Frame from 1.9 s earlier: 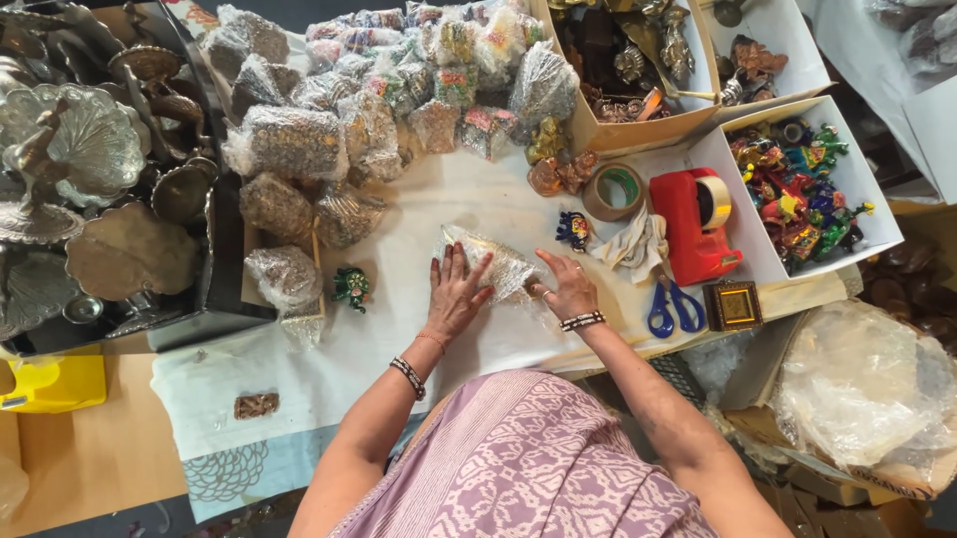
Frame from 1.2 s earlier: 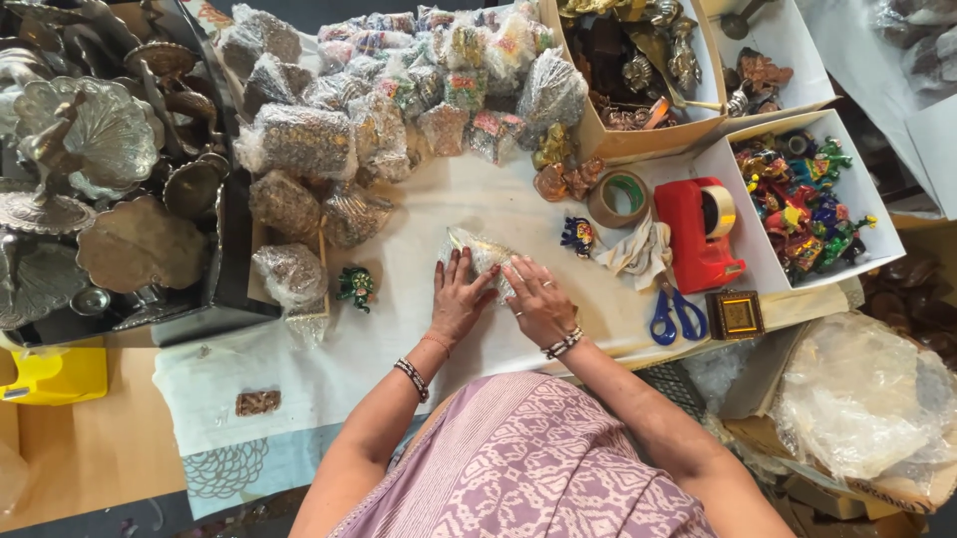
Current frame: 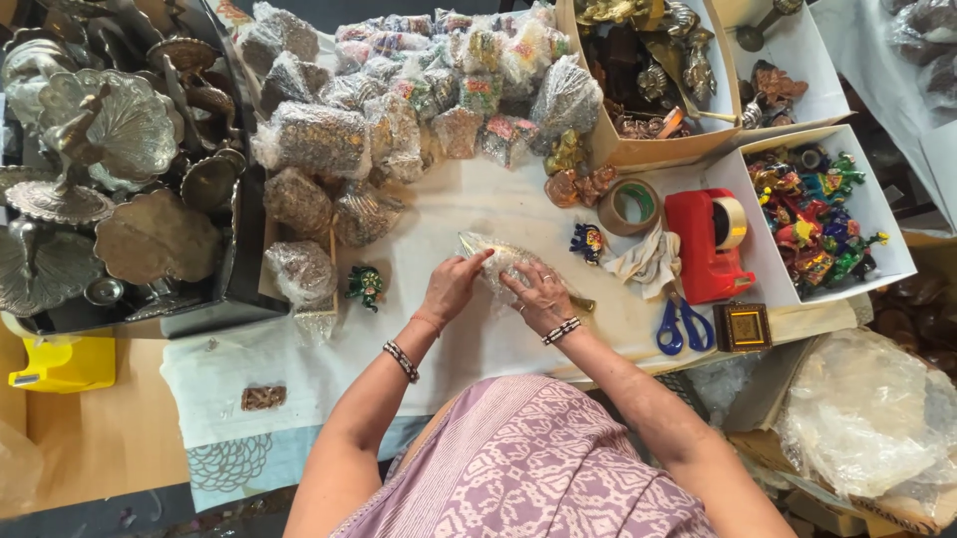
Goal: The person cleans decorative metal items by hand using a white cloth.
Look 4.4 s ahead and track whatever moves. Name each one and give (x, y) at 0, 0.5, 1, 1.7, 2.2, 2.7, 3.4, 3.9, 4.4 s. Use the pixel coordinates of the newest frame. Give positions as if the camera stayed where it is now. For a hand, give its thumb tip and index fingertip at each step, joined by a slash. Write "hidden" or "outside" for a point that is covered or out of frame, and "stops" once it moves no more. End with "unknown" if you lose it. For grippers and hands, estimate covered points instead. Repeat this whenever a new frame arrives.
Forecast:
leaf-shaped metal dish in bubble wrap: (508, 267) (510, 286) stops
left hand: (477, 273)/(492, 247) (492, 283)/(500, 268) (493, 288)/(477, 265) (471, 302)/(482, 295) (483, 297)/(471, 286) (472, 304)/(478, 287) (480, 312)/(481, 282) (483, 274)/(487, 273) (498, 308)/(494, 283)
right hand: (513, 305)/(502, 273) (521, 318)/(502, 300) (523, 319)/(502, 299) (523, 317)/(502, 299) (515, 302)/(507, 294) (513, 312)/(500, 293) (530, 286)/(522, 279) (517, 303)/(504, 289) (504, 333)/(500, 303)

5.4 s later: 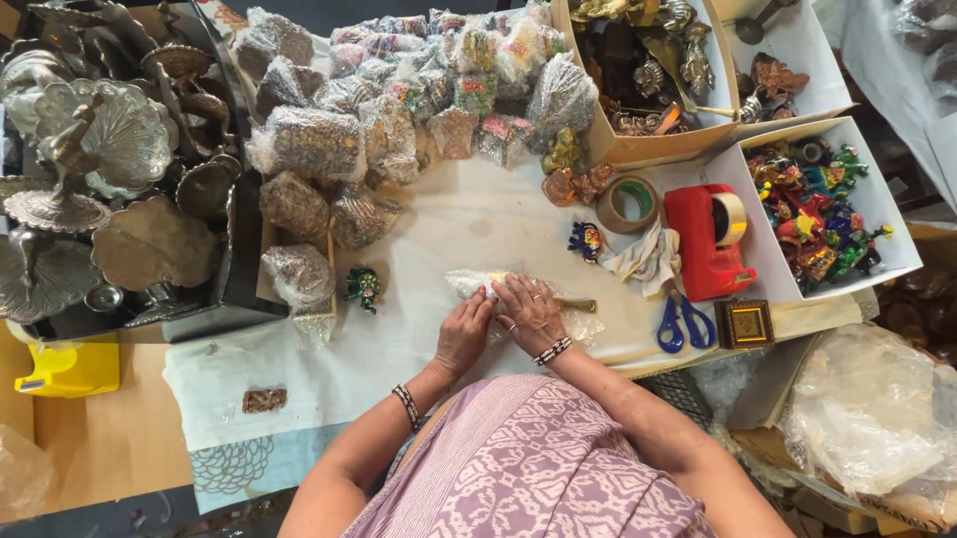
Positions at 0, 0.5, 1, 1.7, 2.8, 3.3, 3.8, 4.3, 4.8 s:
left hand: (488, 315)/(492, 295) (465, 310)/(469, 288) (464, 310)/(467, 307) (478, 293)/(474, 291) (484, 295)/(474, 294) (494, 315)/(484, 297) (490, 312)/(487, 293) (483, 311)/(486, 296) (477, 309)/(477, 294)
right hand: (499, 317)/(496, 282) (505, 313)/(486, 296) (500, 318)/(497, 297) (503, 320)/(497, 295) (504, 316)/(497, 290) (502, 318)/(496, 291) (513, 325)/(500, 295) (520, 329)/(512, 305) (752, 261)/(759, 259)

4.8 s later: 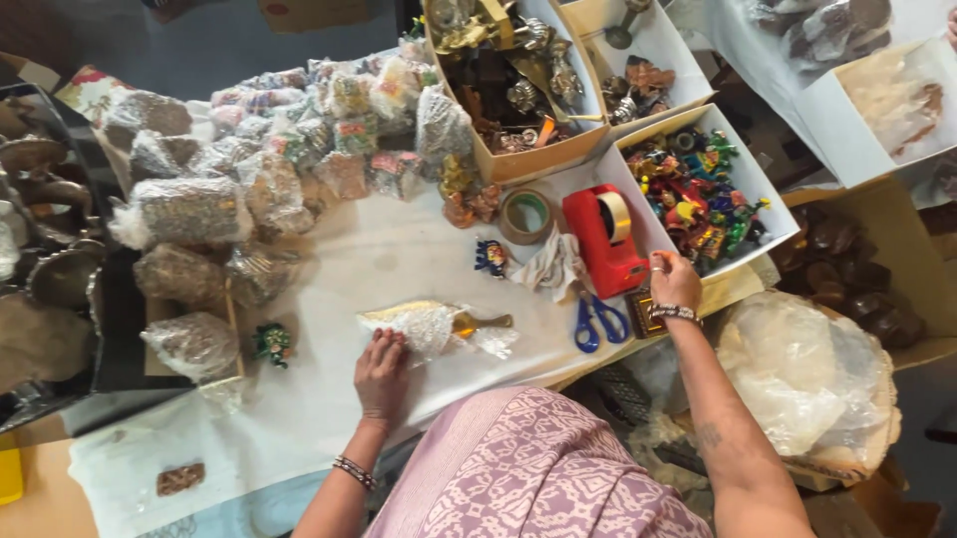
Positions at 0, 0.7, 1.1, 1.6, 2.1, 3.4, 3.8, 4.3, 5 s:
strip of clear tape: hidden (627, 242) (626, 246) (633, 270) (634, 281) (408, 327) hidden hidden hidden
left hand: (403, 348)/(400, 333) (409, 352)/(405, 335) (405, 355)/(402, 337) (403, 356)/(401, 340) (407, 355)/(402, 337) (393, 373)/(391, 340) (386, 373)/(387, 340) (392, 328)/(399, 315) (391, 327)/(399, 314)
right hand: (660, 253)/(667, 250) (632, 250)/(631, 252) (639, 253)/(637, 256) (642, 276)/(641, 283) (631, 274)/(630, 283) (402, 321)/(413, 313) (401, 322)/(416, 310) (408, 322)/(418, 307) (408, 333)/(412, 308)

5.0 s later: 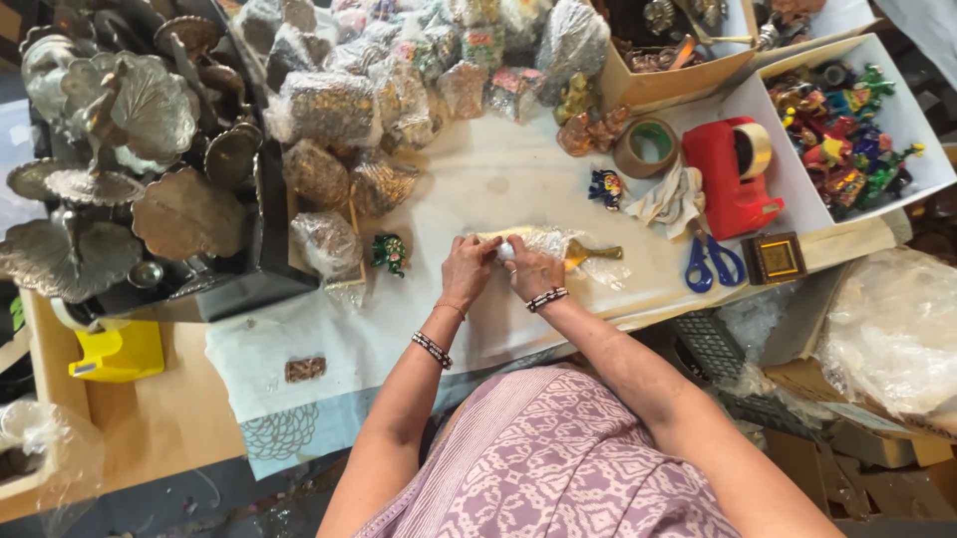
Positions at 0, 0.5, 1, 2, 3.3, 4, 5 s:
left hand: (494, 254)/(503, 241) (495, 253)/(501, 248) (567, 260)/(571, 241) (582, 253)/(570, 250) (579, 250)/(575, 250) (579, 260)/(578, 249) (575, 252)/(571, 232)
right hand: (506, 262)/(512, 238) (560, 280)/(563, 262) (598, 287)/(613, 257) (607, 263)/(611, 236) (586, 233)/(595, 225) (589, 220)/(588, 225) (592, 248)/(589, 223)

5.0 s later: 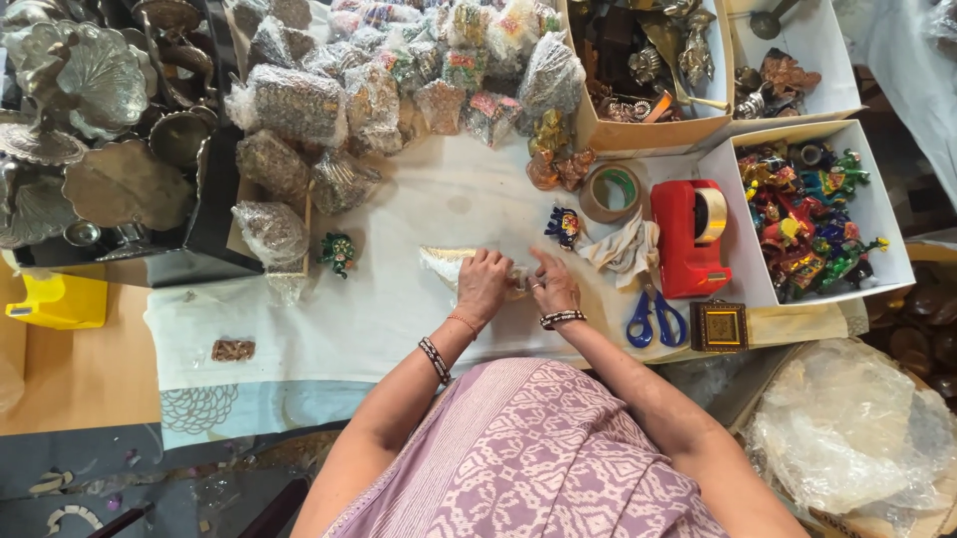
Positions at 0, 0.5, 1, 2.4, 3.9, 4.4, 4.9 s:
strip of clear tape: hidden hidden hidden (706, 253) (712, 285) (711, 298) (570, 284)
right hand: (531, 280)/(532, 254) (517, 266)/(521, 257) (512, 268)/(519, 260) (704, 256)/(702, 264) (714, 283)/(711, 291) (718, 297)/(718, 295) (572, 281)/(577, 271)

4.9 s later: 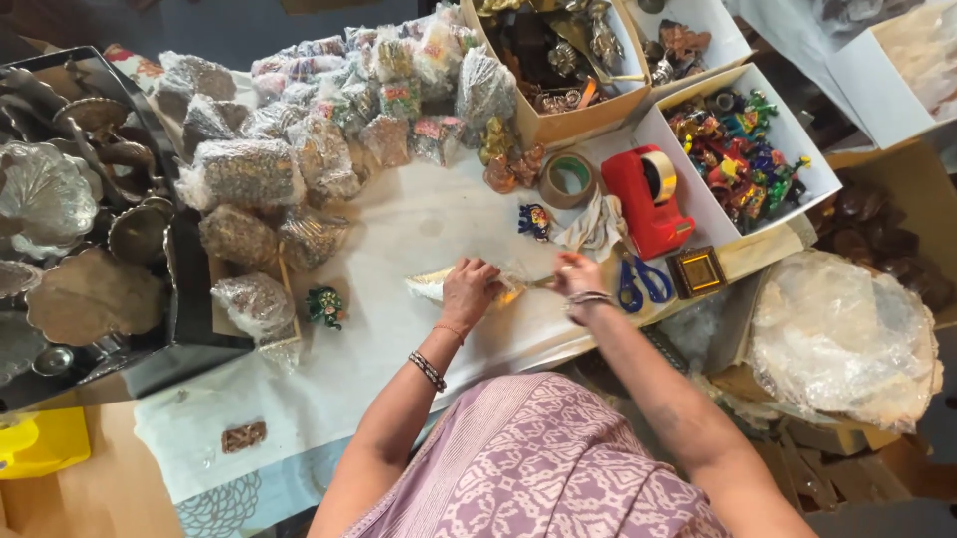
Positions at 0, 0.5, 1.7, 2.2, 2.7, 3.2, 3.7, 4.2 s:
leaf-shaped metal dish in bubble wrap: (465, 287) (464, 286) (465, 286) (470, 292) (466, 301) (470, 280) (485, 279) (486, 281)
strip of clear tape: (558, 269) (500, 277) hidden hidden hidden hidden hidden hidden
left hand: (500, 286)/(497, 275) (487, 285)/(496, 271) (489, 289)/(496, 267) (423, 312)/(406, 289) (427, 330)/(406, 306) stops
right hand: (559, 266)/(560, 256) (500, 277)/(507, 278) (517, 310)/(504, 284) (528, 297)/(526, 280) (516, 322)/(515, 295) (521, 302)/(518, 322) (531, 300)/(546, 314) (527, 285)/(539, 284)

